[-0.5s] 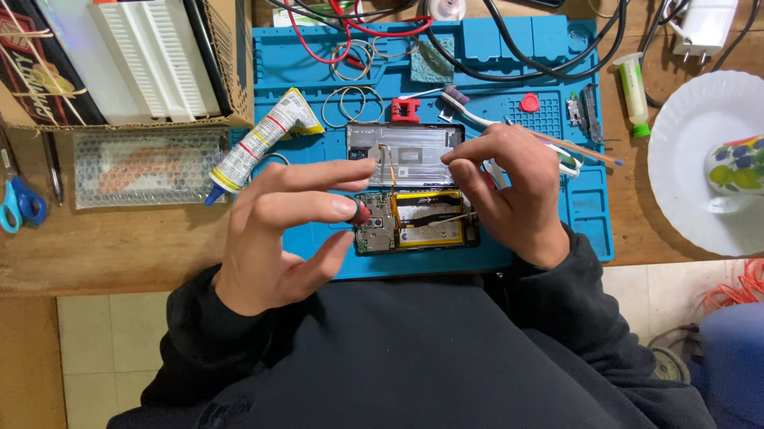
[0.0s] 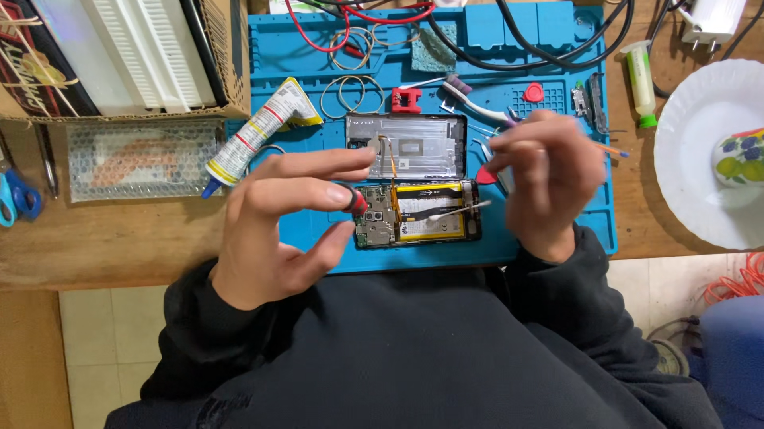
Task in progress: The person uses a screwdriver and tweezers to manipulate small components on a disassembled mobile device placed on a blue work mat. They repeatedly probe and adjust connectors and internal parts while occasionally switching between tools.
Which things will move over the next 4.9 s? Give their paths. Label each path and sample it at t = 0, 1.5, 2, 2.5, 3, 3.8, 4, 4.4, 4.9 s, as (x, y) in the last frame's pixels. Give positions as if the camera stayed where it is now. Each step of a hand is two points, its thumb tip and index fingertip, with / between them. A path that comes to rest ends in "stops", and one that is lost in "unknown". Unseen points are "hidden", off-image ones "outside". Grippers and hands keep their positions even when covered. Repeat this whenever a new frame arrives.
red and black screwdriver: (355, 201) (330, 193) (307, 177) (332, 168) (286, 136) (296, 142) stops
silver metal tweezers: (501, 179) (501, 179) (501, 179) (501, 169) (501, 180) (441, 177) (438, 178) stops
left hand: (350, 219)/(333, 202) (342, 206)/(290, 186) (317, 188)/(248, 163) (332, 179)/(268, 152) (270, 144)/(196, 116) (272, 155)/(203, 131) (280, 151)/(201, 128) (284, 155)/(205, 129) (289, 154)/(211, 131)
right hand: (529, 149)/(504, 140) (525, 150)/(506, 148) (533, 132)/(529, 129) (492, 167)/(520, 171) (480, 170)/(483, 164) (432, 181)/(446, 171) (429, 181)/(443, 171) stops

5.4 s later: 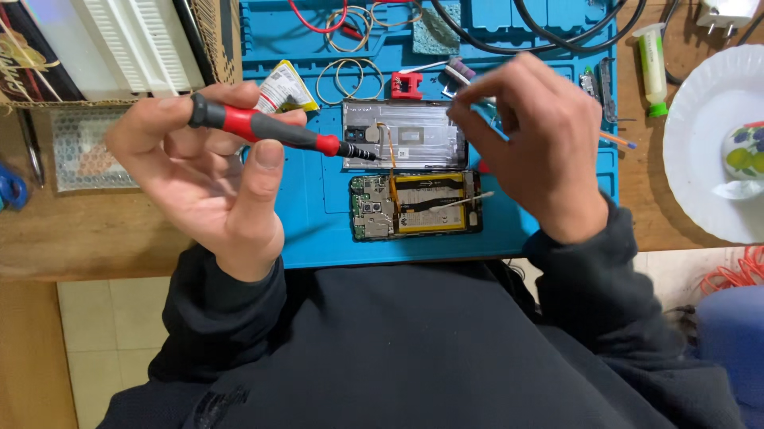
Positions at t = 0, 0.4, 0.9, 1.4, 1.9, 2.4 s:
red and black screwdriver: (284, 132) (275, 135) (280, 139) (243, 174) (338, 213) hidden
silver metal tweezers: (447, 125) (456, 90) (476, 91) hidden hidden hidden
left hand: (265, 145)/(183, 117) (257, 148)/(175, 122) (268, 152)/(188, 115) (277, 163)/(270, 125) (375, 223)/(375, 205) (383, 236)/(390, 202)
right hand: (453, 100)/(467, 104) (434, 89)/(448, 84) (464, 98)/(479, 86) (493, 138)/(508, 128) (493, 127)/(508, 119) (491, 125)/(507, 118)

